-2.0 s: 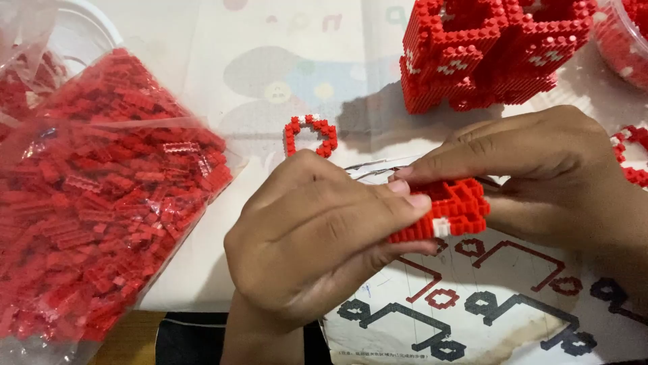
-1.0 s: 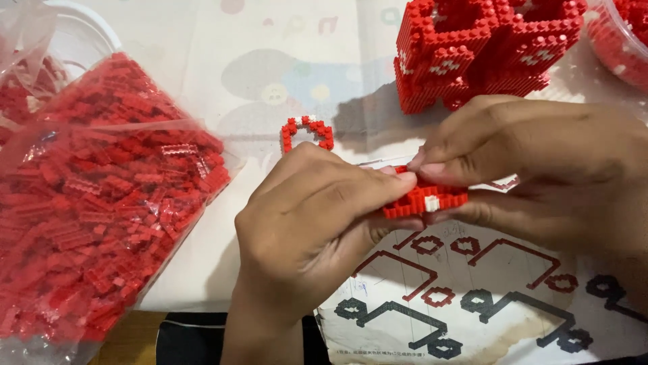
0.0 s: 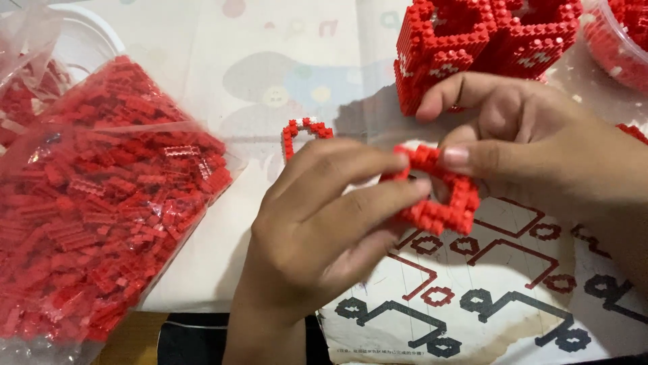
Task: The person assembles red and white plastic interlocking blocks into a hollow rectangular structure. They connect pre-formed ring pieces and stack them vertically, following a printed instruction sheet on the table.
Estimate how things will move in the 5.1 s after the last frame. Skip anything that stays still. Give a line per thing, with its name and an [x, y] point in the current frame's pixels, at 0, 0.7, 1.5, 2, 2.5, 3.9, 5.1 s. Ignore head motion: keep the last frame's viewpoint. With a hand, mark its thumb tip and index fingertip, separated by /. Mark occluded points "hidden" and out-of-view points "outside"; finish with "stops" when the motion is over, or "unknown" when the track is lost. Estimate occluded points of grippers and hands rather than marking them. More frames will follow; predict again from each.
square red block ring with white piece: [433, 190] [426, 196] [422, 186] [426, 185] [421, 182] [426, 194] [392, 189]
rounded red block ring with white pieces: [307, 134] [307, 134] [307, 134] [307, 134] [307, 134] [307, 134] [314, 147]
left hand: [418, 207]/[417, 179] [424, 222]/[404, 187] [391, 182]/[398, 182] [375, 165]/[392, 166] [384, 174]/[400, 172] [414, 228]/[401, 216] [315, 171]/[302, 99]
right hand: [441, 154]/[419, 124] [432, 195]/[428, 169] [426, 199]/[434, 167] [435, 186]/[446, 155] [448, 196]/[418, 201] [430, 180]/[420, 194] [418, 195]/[397, 156]

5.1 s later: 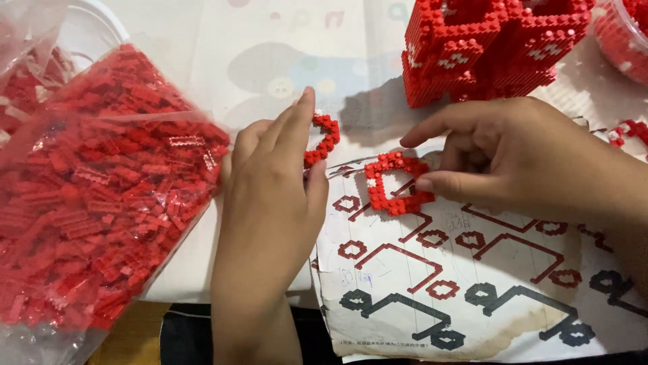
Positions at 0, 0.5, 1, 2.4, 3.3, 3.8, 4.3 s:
square red block ring with white piece: [397, 184] [398, 182] [398, 182] [419, 174] [409, 166] [412, 160] [411, 154]
rounded red block ring with white pieces: [320, 139] [323, 128] [412, 171] [430, 163] [420, 158] [423, 149] [422, 141]
left hand: [320, 164]/[308, 90] [323, 136]/[289, 98] [429, 209]/[404, 144] [445, 219]/[420, 125] [442, 202]/[406, 116] [441, 197]/[402, 101] [437, 196]/[396, 91]
right hand: [423, 189]/[402, 150] [431, 180]/[406, 135] [442, 179]/[435, 150] [440, 142]/[418, 117] [451, 178]/[421, 110] [441, 176]/[415, 93] [439, 175]/[420, 87]

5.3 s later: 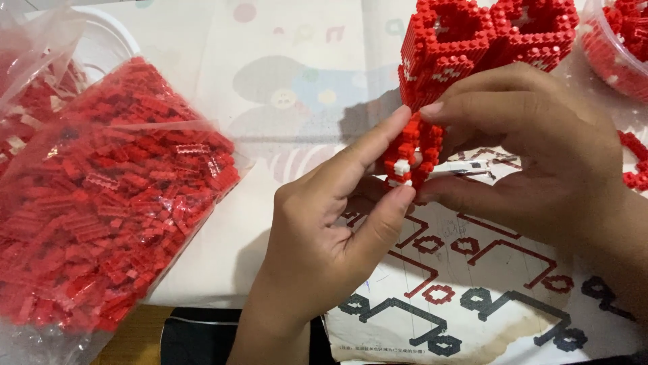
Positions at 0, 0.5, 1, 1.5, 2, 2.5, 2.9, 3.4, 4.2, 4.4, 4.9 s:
square red block ring with white piece: [403, 158] [428, 165] [450, 199] [448, 203] [421, 182] [459, 208] [445, 199] [433, 199] [435, 205] [435, 197] [432, 196]
rounded red block ring with white pieces: [420, 151] [424, 153] [448, 179] [446, 182] [414, 167] [475, 199] [461, 191] [449, 192] [451, 204] stops
left hand: [406, 189]/[399, 114] [398, 190]/[416, 125] [415, 200]/[415, 163] [400, 191]/[410, 174] [409, 192]/[399, 158] [442, 248]/[429, 183] [469, 265]/[416, 174] [449, 223]/[433, 163] [454, 231]/[441, 175] [459, 229]/[455, 180] [455, 231]/[459, 185]
right hand: [413, 189]/[428, 107] [456, 165]/[438, 116] [475, 184]/[463, 149] [473, 195]/[458, 156] [438, 169]/[414, 160] [479, 165]/[435, 185] [462, 163]/[420, 176] [443, 163]/[423, 142] [439, 174]/[430, 152] [440, 183]/[427, 154] [439, 182]/[430, 158]

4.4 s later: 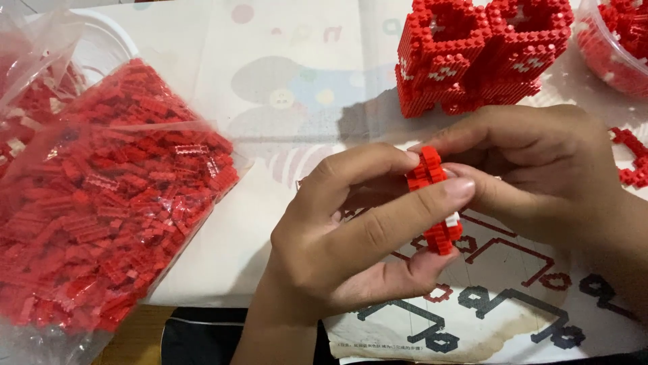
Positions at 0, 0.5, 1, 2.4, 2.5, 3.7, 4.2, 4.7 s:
square red block ring with white piece: [430, 197] [428, 196] [425, 196] [419, 182] [418, 183] [437, 203] [407, 174] [426, 178]
rounded red block ring with white pieces: [446, 200] [444, 201] [440, 197] [418, 165] [417, 166] [437, 189] [404, 161] [426, 164]
left hand: [454, 229]/[449, 180] [451, 230]/[453, 186] [448, 232]/[446, 193] [407, 189]/[391, 159] [407, 188]/[390, 162] [418, 221]/[411, 176] [394, 190]/[377, 137] [395, 183]/[404, 157]
right hand: [436, 183]/[424, 154] [435, 182]/[426, 158] [430, 177]/[381, 141] [439, 178]/[438, 154] [436, 184]/[436, 153] [448, 221]/[446, 165] [441, 173]/[426, 149] [452, 135]/[420, 135]

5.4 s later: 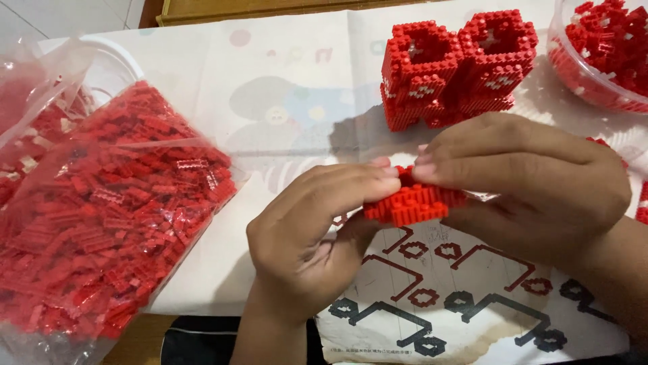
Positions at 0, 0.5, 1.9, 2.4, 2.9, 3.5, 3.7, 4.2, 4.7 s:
square red block ring with white piece: [413, 205] [404, 194] [385, 173] [401, 190] [403, 178] [421, 181] [499, 73] [530, 23] outside
rounded red block ring with white pieces: [413, 191] [403, 180] [380, 164] [399, 176] [400, 168] [417, 167] [489, 61] outside outside
hollow red block tower with white flowers: [418, 76] [418, 76] [418, 76] [418, 76] [418, 76] [418, 76] [418, 76] [423, 80] [412, 88]
left hand: [392, 208]/[388, 183] [384, 191]/[384, 172] [374, 193]/[358, 124] [389, 200]/[390, 166] [397, 187]/[388, 161] [417, 231]/[393, 172] [430, 197]/[370, 96] [456, 116]/[390, 18] [436, 123]/[388, 30]
right hand: [417, 185]/[426, 165] [412, 192]/[427, 161] [428, 181]/[413, 162] [419, 191]/[404, 168] [396, 193]/[403, 151] [425, 187]/[408, 165] [549, 60]/[531, 12] outside [532, 49]/outside

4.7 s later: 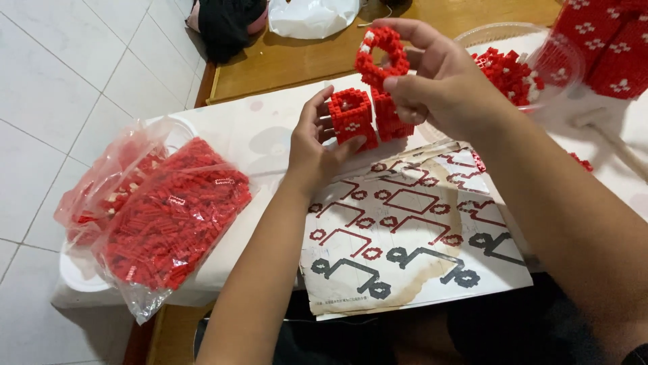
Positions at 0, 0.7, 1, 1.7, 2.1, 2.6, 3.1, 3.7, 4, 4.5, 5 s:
square red block ring with white piece: [383, 59] [367, 97] [372, 103] [377, 104] [372, 104] [360, 101] stops
rounded red block ring with white pieces: [381, 52] [366, 89] [372, 96] [378, 97] [377, 97] [366, 97] stops
hollow red block tower with white flowers: [352, 120] [355, 130] [358, 133] [361, 135] [349, 130] [335, 128] stops
left hand: [367, 138]/[334, 89] [366, 149]/[332, 84] [367, 154]/[339, 85] [369, 155]/[344, 85] [366, 151]/[324, 81] [359, 140]/[334, 100] [358, 137]/[334, 103] [362, 147]/[321, 89] [361, 146]/[317, 90] [360, 142]/[314, 91] [363, 138]/[318, 93]
right hand: [387, 90]/[374, 34] [360, 107]/[349, 72] [365, 111]/[353, 90] [370, 113]/[361, 86] [377, 115]/[359, 78] [382, 114]/[360, 72] [383, 114]/[360, 73] [381, 116]/[358, 78] [380, 115]/[359, 78] [376, 110]/[353, 75] [376, 108]/[356, 75]

